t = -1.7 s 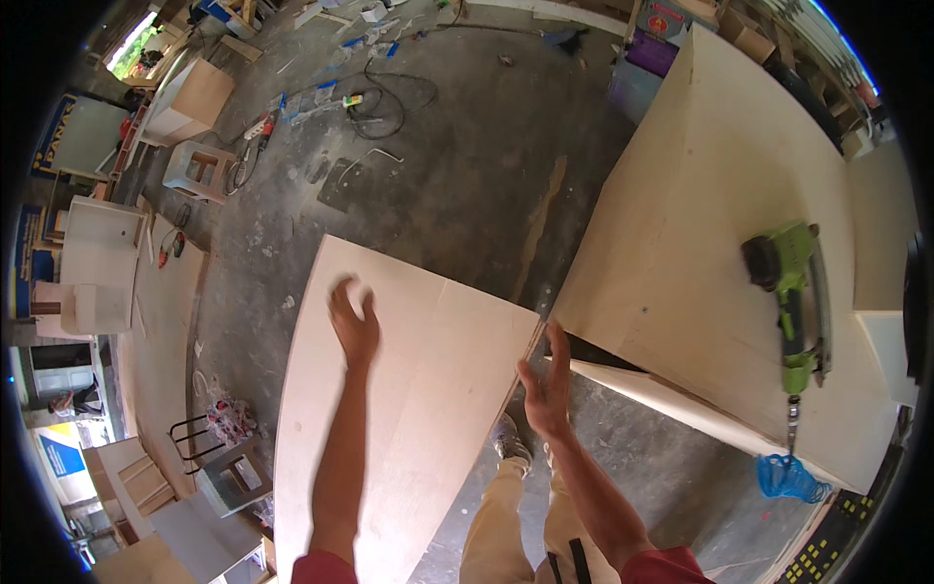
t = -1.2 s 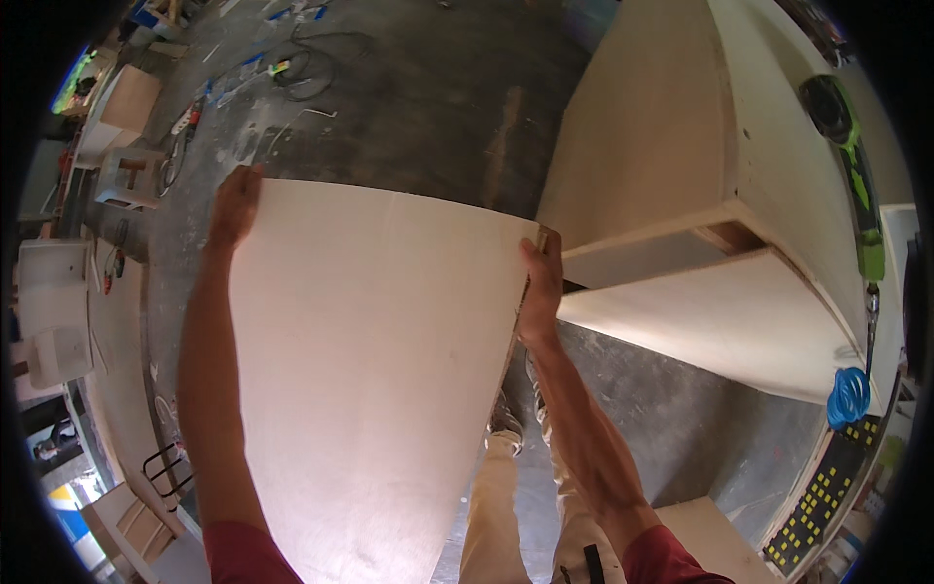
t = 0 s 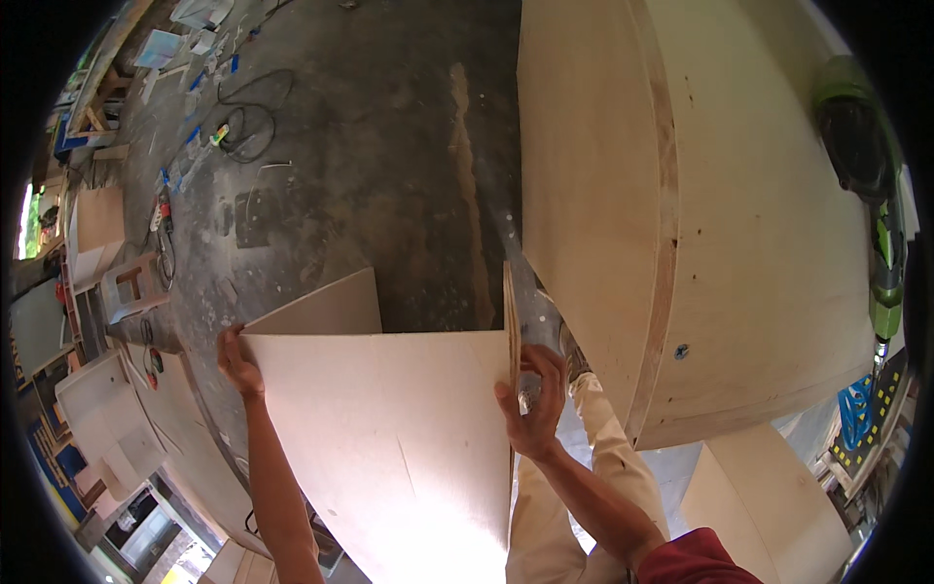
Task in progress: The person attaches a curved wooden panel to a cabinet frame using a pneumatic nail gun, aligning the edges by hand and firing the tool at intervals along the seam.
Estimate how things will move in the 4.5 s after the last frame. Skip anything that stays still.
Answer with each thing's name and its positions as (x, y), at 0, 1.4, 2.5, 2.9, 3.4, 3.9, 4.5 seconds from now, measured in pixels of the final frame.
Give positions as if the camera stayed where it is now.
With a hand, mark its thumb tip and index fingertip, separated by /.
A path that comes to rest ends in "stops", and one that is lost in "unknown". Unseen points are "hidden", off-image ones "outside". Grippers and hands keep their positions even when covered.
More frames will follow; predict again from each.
long pale plywood panel: (409, 467) (420, 462) (417, 535) (427, 531) (432, 514) (419, 460) (393, 478)
left hand: (226, 334)/(241, 327) (438, 569)/(443, 573) (509, 582)/(516, 573) (512, 580)/(515, 572) (529, 544)/(525, 550) (500, 558)/(502, 556) (452, 437)/(425, 423)
right hand: (495, 385)/(527, 345) (528, 337)/(530, 295) (514, 236)/(486, 204) (485, 236)/(487, 216) (512, 210)/(501, 187) (457, 297)/(480, 260) (545, 346)/(537, 313)

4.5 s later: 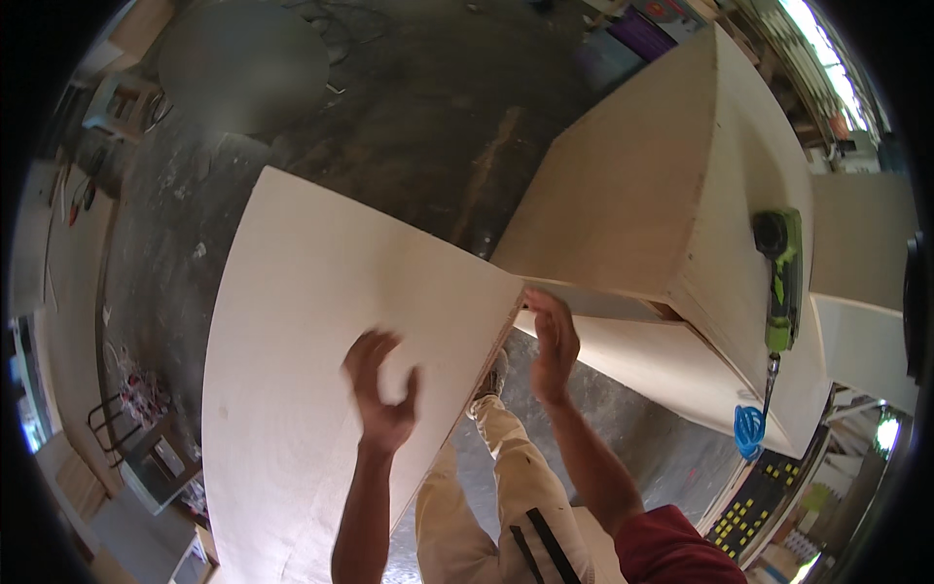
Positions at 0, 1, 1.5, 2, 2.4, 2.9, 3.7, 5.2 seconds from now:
green pneumatic nail gun: (781, 270) (781, 270) (781, 270) (776, 259) (786, 297) (668, 440) (571, 327) (618, 474)
long pale plywood panel: (328, 394) (359, 423) (352, 423) (335, 410) (326, 398) (328, 392) (320, 389) (320, 394)
blue coiled air hose: (749, 431) (749, 431) (749, 431) (749, 431) (756, 454) (719, 496) (707, 463) (717, 492)
left hand: (407, 372)/(395, 343) (496, 306)/(500, 287) (490, 304)/(496, 289) (495, 307)/(502, 288) (494, 309)/(500, 289) (499, 307)/(505, 288) (513, 315)/(514, 284) (496, 312)/(501, 287)
right hand: (534, 313)/(533, 289) (524, 435)/(522, 423) (594, 454)/(603, 436) (758, 306)/(780, 283) (771, 351)/(783, 330) (644, 516)/(648, 483) (577, 389)/(569, 367) (616, 515)/(636, 462)

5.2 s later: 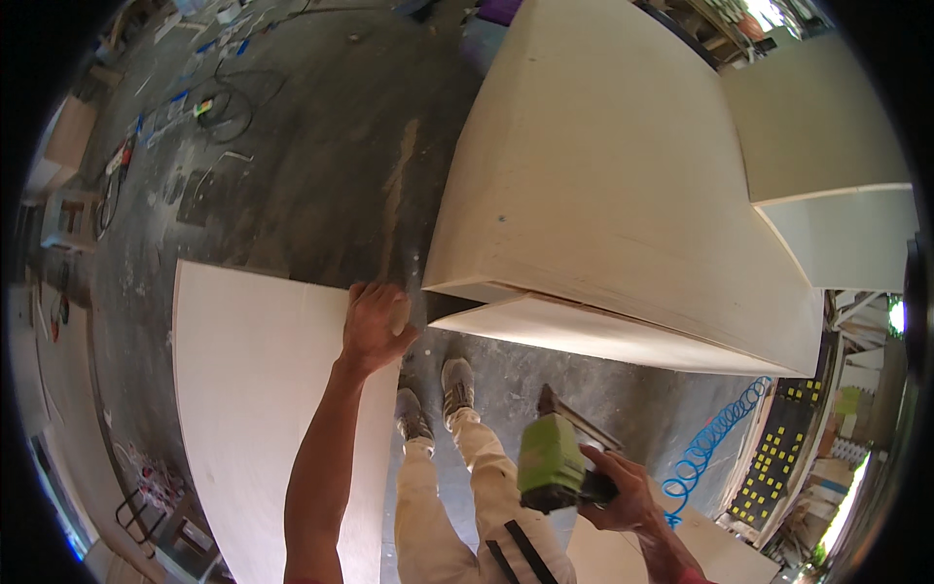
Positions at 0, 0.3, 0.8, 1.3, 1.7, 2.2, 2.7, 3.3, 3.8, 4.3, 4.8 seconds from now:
green pneumatic nail gun: (559, 460) (704, 417) (695, 207) (708, 213) (702, 199) stops
long pale plywood panel: (274, 438) (282, 441) (291, 438) (295, 436) (284, 462) (272, 450) (285, 445) (288, 445) (284, 446) (286, 448) (268, 474)
blue coiled air hose: (703, 450) (762, 398) (728, 389) (739, 397) hidden hidden hidden hidden hidden hidden hidden
left hand: (406, 325)/(400, 301) (408, 321)/(402, 302) (249, 290)/(221, 275) (211, 271)/(200, 270) (215, 272)/(205, 271) (213, 279)/(204, 279) (212, 288)/(205, 289) (209, 289)/(202, 290) (209, 289)/(200, 286) (211, 289)/(205, 289) (216, 286)/(212, 290)
right hand: (581, 500)/(583, 443) (691, 443)/(720, 405) (695, 260)/(714, 234) (709, 256)/(733, 233) (350, 352)/(358, 322) (207, 254)/(200, 251) (211, 277)/(212, 269) (211, 272)/(212, 274) (213, 272)/(213, 271) (214, 273)/(214, 272) (209, 272)/(207, 266)

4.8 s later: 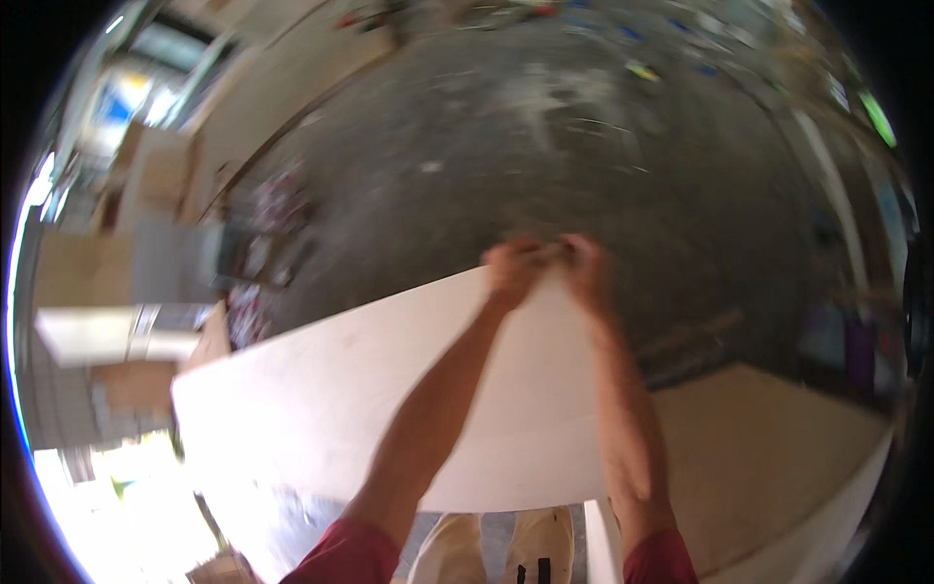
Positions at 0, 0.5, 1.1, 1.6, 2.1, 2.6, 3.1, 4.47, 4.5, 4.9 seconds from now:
long pale plywood panel: (394, 401) (351, 422) (343, 432) (370, 415) (391, 420) (403, 430) (417, 428) stops
left hand: (541, 269)/(533, 262) (563, 262)/(560, 249) (576, 260)/(566, 250) (565, 274)/(556, 259) (545, 274)/(542, 265) (534, 273)/(532, 264) (530, 271)/(525, 262) (523, 269)/(527, 252) stops
right hand: (552, 259)/(554, 249) (572, 256)/(574, 243) (585, 249)/(592, 245) (560, 263)/(571, 257) (557, 270)/(560, 265) (550, 271)/(552, 266) (546, 273)/(551, 269) (537, 270)/(542, 256) (537, 270)/(542, 256) (542, 274)/(551, 257)

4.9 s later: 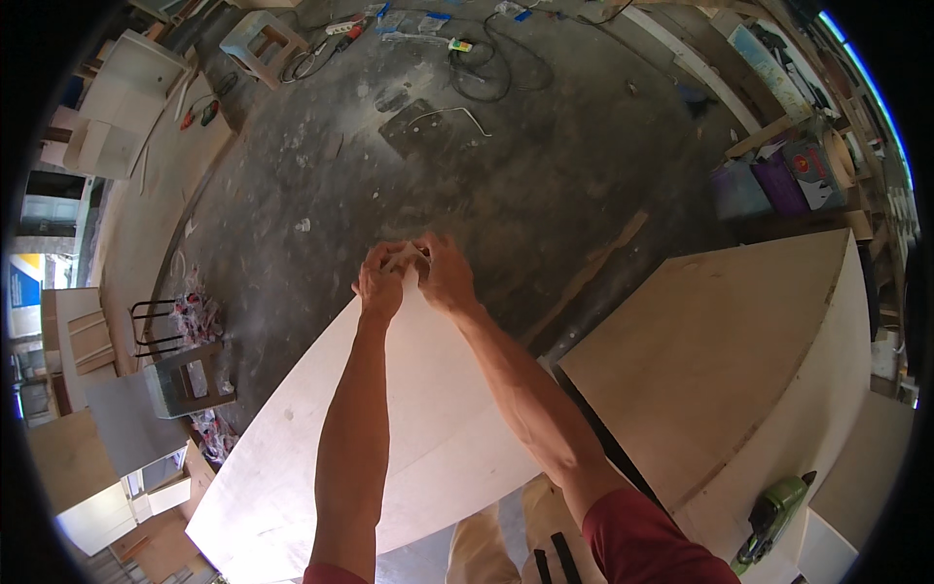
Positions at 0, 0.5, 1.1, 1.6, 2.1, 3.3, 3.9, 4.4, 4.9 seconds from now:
green pneumatic nail gun: (773, 515) (773, 515) (775, 509) (601, 429) (462, 258) (572, 479) (557, 564) (561, 570) (552, 574)
long pale plywood panel: (379, 445) (392, 426) (381, 427) (376, 435) (369, 445) (369, 433) (362, 443) stops
blue coiled air hose: hidden outside outside outside (552, 527) outside outside outside outside
left hand: (402, 263)/(402, 246) (391, 248)/(390, 236) (410, 251)/(410, 238) (423, 252)/(422, 240) (423, 252)/(423, 242) (420, 248)/(422, 229) (457, 406)/(442, 370) (418, 514)/(392, 491) (398, 525)/(366, 502)
right hand: (418, 260)/(418, 242) (637, 541)/(664, 526) (749, 536)/(758, 540) (584, 501)/(587, 459) (456, 287)/(455, 270) (555, 522)/(566, 495) outside/(566, 562) outside/(575, 568) outside/(564, 571)

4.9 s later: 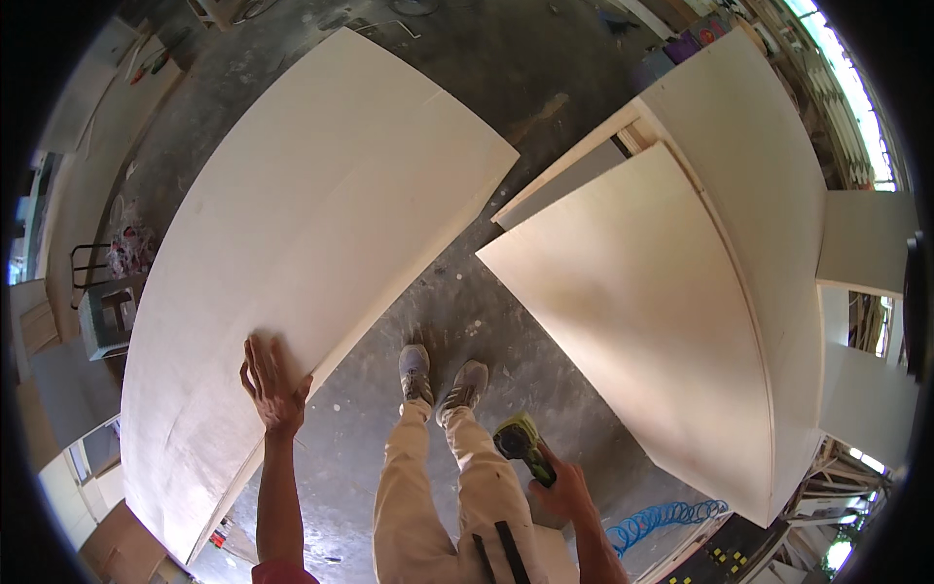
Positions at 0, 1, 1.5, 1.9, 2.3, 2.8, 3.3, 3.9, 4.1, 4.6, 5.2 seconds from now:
green pneumatic nail gun: (525, 448) (513, 473) (496, 481) (488, 471) (505, 454) (514, 401) (551, 233) (539, 174) (544, 172) (531, 193) (520, 198)
blue coiled air hose: (660, 520) (646, 529) (631, 535) (630, 530) (637, 522) (647, 507) (618, 475) (628, 439) (630, 438) (622, 450) (621, 449)
left hand: (311, 374)/(272, 338) (317, 334)/(284, 283) (475, 161)/(499, 134) (477, 161)/(496, 138) (398, 252)/(406, 214) (376, 282)/(370, 238) (385, 281)/(379, 239) stops
right hand: (533, 484)/(540, 443) (512, 507)/(525, 473) (495, 515)/(511, 482) (487, 507)/(505, 471) (504, 490)/(519, 453) (519, 453)/(531, 404) (541, 287)/(538, 281) (535, 196)/(537, 194) (537, 197)/(539, 194) (531, 225)/(527, 213) (518, 239)/(512, 219)

